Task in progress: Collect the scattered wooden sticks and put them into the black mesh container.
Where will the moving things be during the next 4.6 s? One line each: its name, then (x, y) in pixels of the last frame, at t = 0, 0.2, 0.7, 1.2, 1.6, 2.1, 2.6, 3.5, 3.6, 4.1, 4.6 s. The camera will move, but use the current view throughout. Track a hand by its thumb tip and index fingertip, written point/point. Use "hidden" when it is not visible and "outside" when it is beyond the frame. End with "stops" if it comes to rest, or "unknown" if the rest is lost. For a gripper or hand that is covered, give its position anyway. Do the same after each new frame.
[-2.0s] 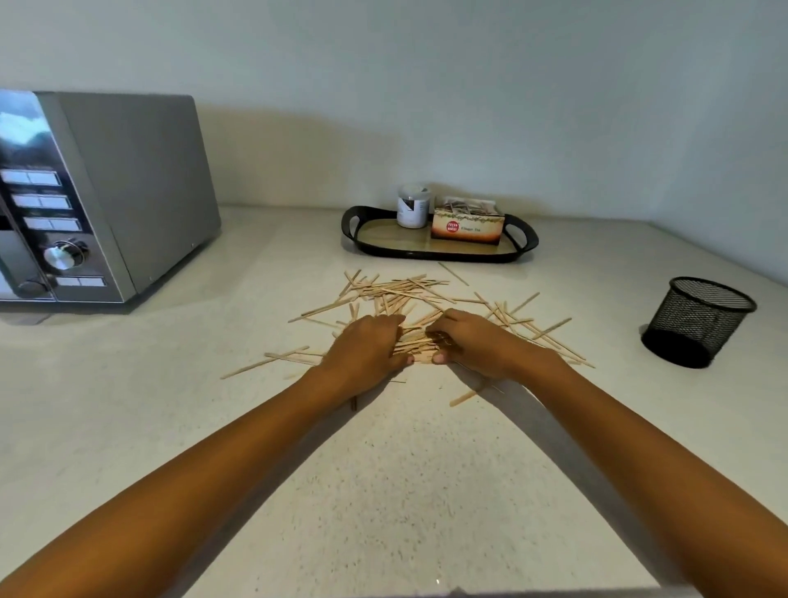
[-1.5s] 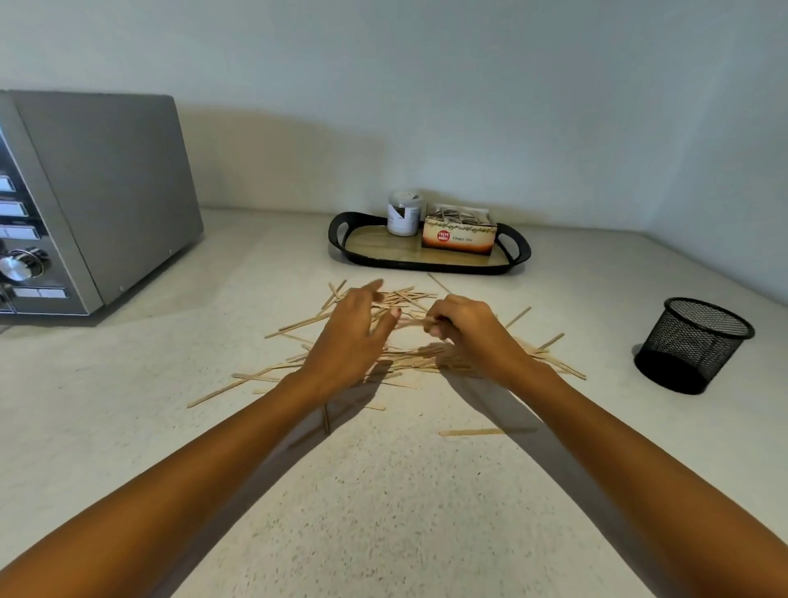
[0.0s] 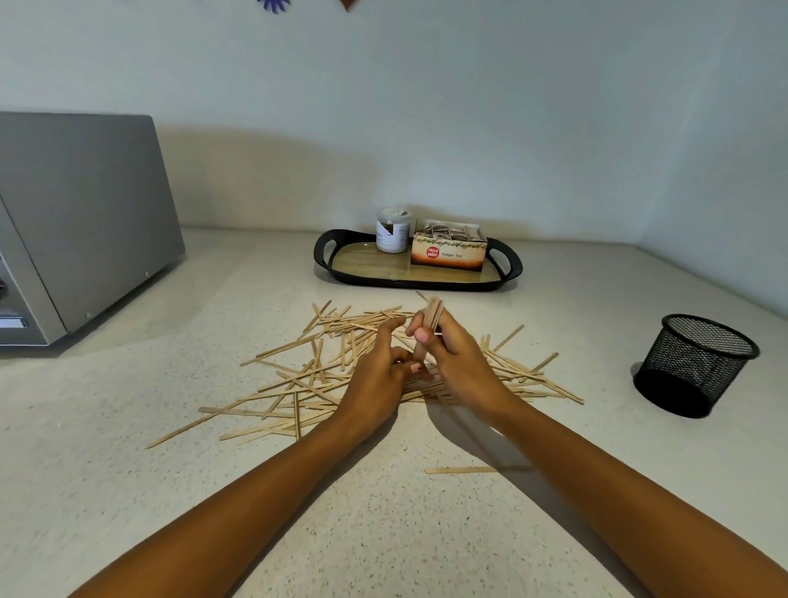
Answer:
bundle of wooden sticks: (426, 330) (434, 329) (481, 349) (741, 313) (692, 363) (692, 368) stops
bundle of wooden sticks: hidden hidden hidden hidden hidden hidden (439, 384) (441, 309) (442, 299) (437, 312) (467, 303)
left hand: (413, 357)/(412, 316) (413, 353)/(433, 342) (440, 361)/(449, 356) (456, 413)/(440, 360) (457, 414)/(438, 362) (462, 401)/(436, 346) (418, 393)/(412, 359) (401, 328)/(374, 288) (408, 324)/(390, 289) (451, 317)/(448, 317) (454, 326)/(449, 308)
right hand: (416, 326)/(408, 324) (427, 320)/(430, 299) (518, 330)/(512, 315) outside/(774, 289) (722, 342)/(722, 331) (629, 310)/(624, 302) (439, 412)/(455, 364) (453, 330)/(446, 329) (451, 321)/(441, 324) (434, 323)/(415, 321) (455, 304)/(443, 301)

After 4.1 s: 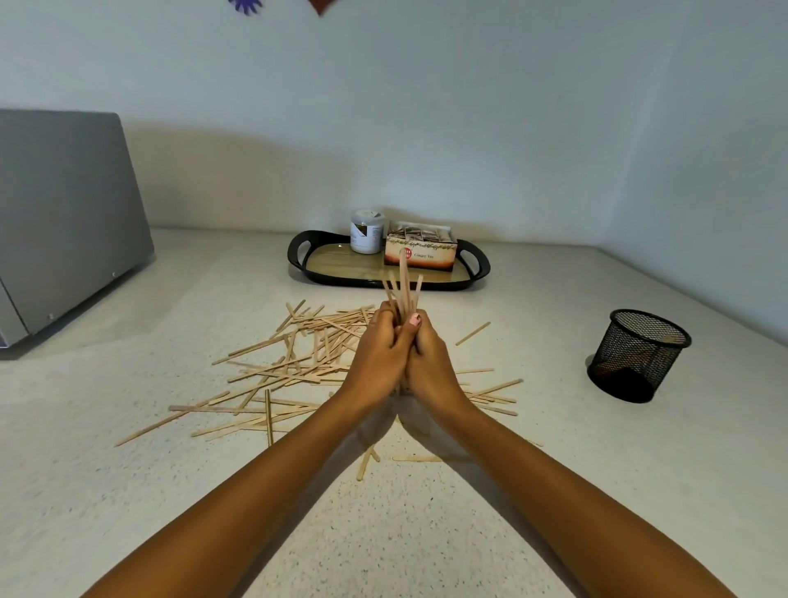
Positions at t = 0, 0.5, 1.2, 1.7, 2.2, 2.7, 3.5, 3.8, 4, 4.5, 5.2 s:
pile of wooden sticks: (314, 366) (314, 366) (314, 366) (314, 366) (314, 366) (314, 366) (314, 366) (314, 366) (314, 366) (314, 366) (343, 355)
bundle of wooden sticks: (405, 308) (432, 299) (442, 309) (426, 355) (413, 360) (418, 351) (610, 287) (659, 314) (641, 337) (633, 357) (633, 357)
left hand: (417, 313)/(416, 314) (419, 321)/(416, 305) (434, 364)/(431, 362) (419, 374)/(427, 384) (441, 365)/(421, 357) (426, 347)/(417, 329) (455, 401)/(439, 368) (451, 405)/(438, 365) (450, 402)/(439, 367) (446, 394)/(437, 366) (381, 417)/(371, 350)
right hand: (402, 319)/(384, 318) (421, 301)/(410, 298) (432, 283)/(420, 297) (418, 296)/(415, 328) (401, 310)/(405, 357) (422, 308)/(412, 337) (674, 298)/(634, 268) (697, 300)/(684, 291) (659, 326)/(656, 316) (672, 314)/(651, 307) (404, 400)/(425, 357)

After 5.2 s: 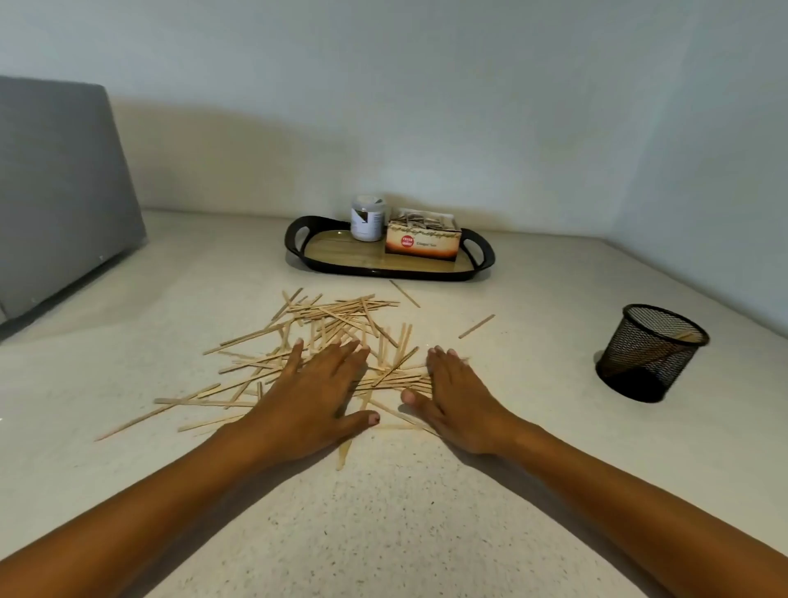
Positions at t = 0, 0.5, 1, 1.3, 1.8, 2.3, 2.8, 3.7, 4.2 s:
pile of wooden sticks: (339, 351) (332, 347) (320, 350) (304, 364) stops
bundle of wooden sticks: hidden hidden (356, 360) (371, 350) (398, 303) (393, 331) (393, 328) (444, 349) (424, 371)
left hand: (380, 414)/(370, 342) (369, 394)/(356, 332) (358, 370)/(355, 320) (344, 322)/(340, 299) (367, 316)/(362, 288) (381, 352)/(374, 316) (388, 351)/(357, 295) (433, 363)/(441, 391) (431, 374)/(449, 376)
right hand: (404, 397)/(427, 350) (377, 412)/(356, 332) (361, 360)/(354, 343) (376, 360)/(374, 357) (390, 297)/(376, 306) (384, 313)/(369, 319) (381, 317)/(372, 318) (452, 338)/(426, 334) (415, 349)/(391, 354)

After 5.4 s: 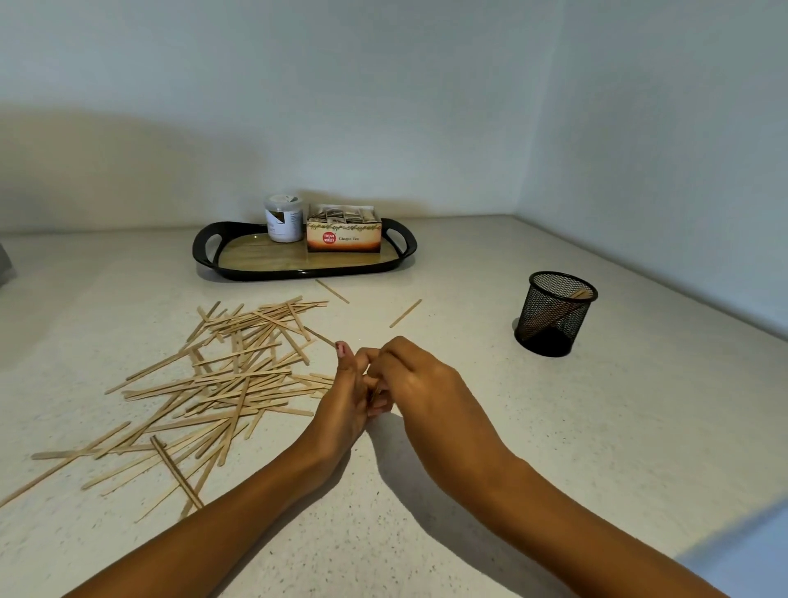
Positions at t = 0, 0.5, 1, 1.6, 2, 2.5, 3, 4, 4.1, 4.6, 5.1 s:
pile of wooden sticks: (228, 385) (228, 385) (228, 385) (228, 385) (235, 386) (249, 352) (244, 360) (223, 375) stops
bundle of wooden sticks: (373, 376) (506, 278) (558, 305) hidden hidden hidden hidden hidden hidden hidden hidden
bundle of wooden sticks: hidden hidden hidden hidden hidden hidden (255, 324) (288, 312) (297, 305) (316, 290) (325, 327)
left hand: (352, 347)/(401, 359) (357, 364)/(368, 357) (362, 381)/(371, 365) (345, 378)/(347, 353) (260, 403)/(204, 367) (259, 354)/(233, 326) (283, 375)/(233, 332) (268, 330)/(204, 282) (273, 322)/(212, 279) (322, 302)/(316, 288) (310, 304)/(324, 293)
right hand: (387, 408)/(376, 380) (548, 268)/(528, 256) (566, 285)/(562, 280) (509, 290)/(502, 285) (356, 388)/(372, 345) (261, 374)/(259, 330) (247, 333)/(257, 317) (310, 333)/(299, 332) (310, 328)/(298, 326) (313, 308)/(300, 291) (314, 307)/(305, 294)

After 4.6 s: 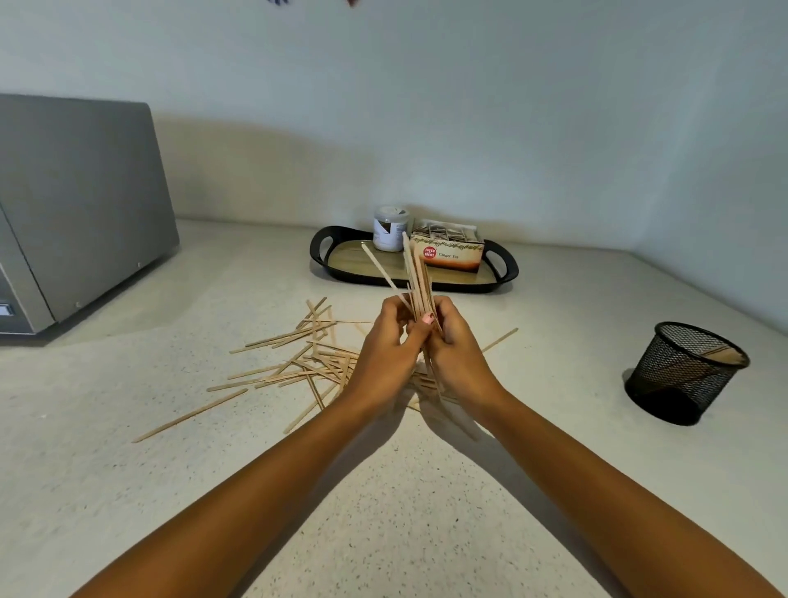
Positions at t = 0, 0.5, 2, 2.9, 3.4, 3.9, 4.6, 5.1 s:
bundle of wooden sticks: (422, 302) (426, 339) (466, 352) (469, 360) (481, 344) (470, 330) (571, 346) (706, 345)
left hand: (428, 314)/(422, 300) (417, 314)/(430, 306) (442, 375)/(446, 355) (456, 387)/(441, 356) (476, 389)/(456, 326) (447, 358)/(460, 365) (510, 373)/(508, 349) (526, 430)/(505, 375)
right hand: (416, 318)/(406, 300) (419, 318)/(411, 304) (450, 289)/(449, 335) (442, 313)/(461, 343) (452, 310)/(471, 348) (470, 302)/(455, 311) (608, 340)/(604, 323) (740, 331)/(735, 318)

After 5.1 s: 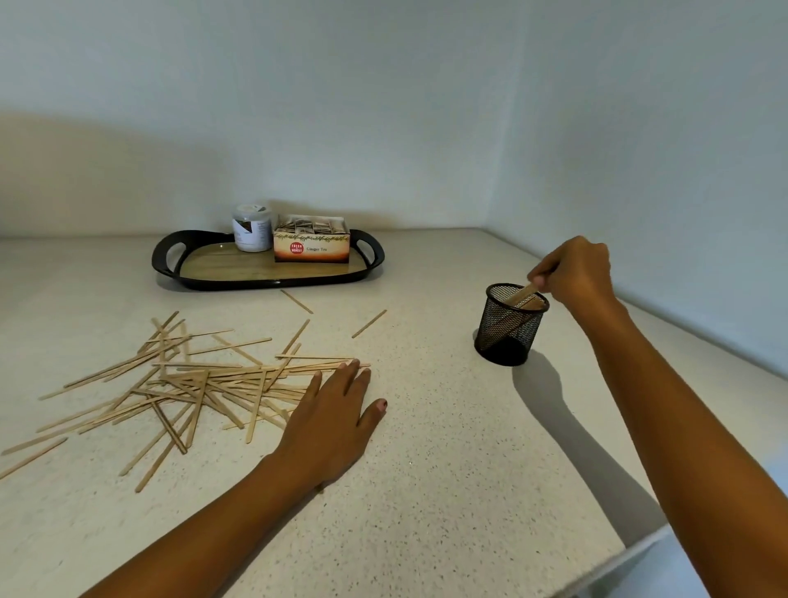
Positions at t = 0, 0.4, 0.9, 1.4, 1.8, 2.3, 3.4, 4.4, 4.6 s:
pile of wooden sticks: (199, 386) (199, 386) (199, 386) (230, 387) (223, 386) (200, 386) (200, 417) (189, 409) (189, 409)
bundle of wooden sticks: (520, 298) (510, 313) hidden hidden hidden hidden hidden hidden hidden
bundle of wooden sticks: hidden hidden hidden hidden hidden (225, 375) (225, 365) (265, 330) (253, 340)
left hand: (380, 404)/(369, 357) (378, 393)/(370, 358) (304, 394)/(299, 360) (144, 383)/(96, 357) (167, 350)/(140, 330) (153, 335)/(158, 320) (123, 368)/(145, 362) (265, 366)/(248, 335) (246, 351)/(254, 329)
right hand: (539, 284)/(534, 274) (522, 292)/(518, 288) (426, 298)/(424, 295) (328, 316)/(350, 311) (261, 311)/(271, 297) (217, 365)/(212, 349) (240, 379)/(241, 381) (263, 325)/(248, 330) (253, 336)/(238, 338)

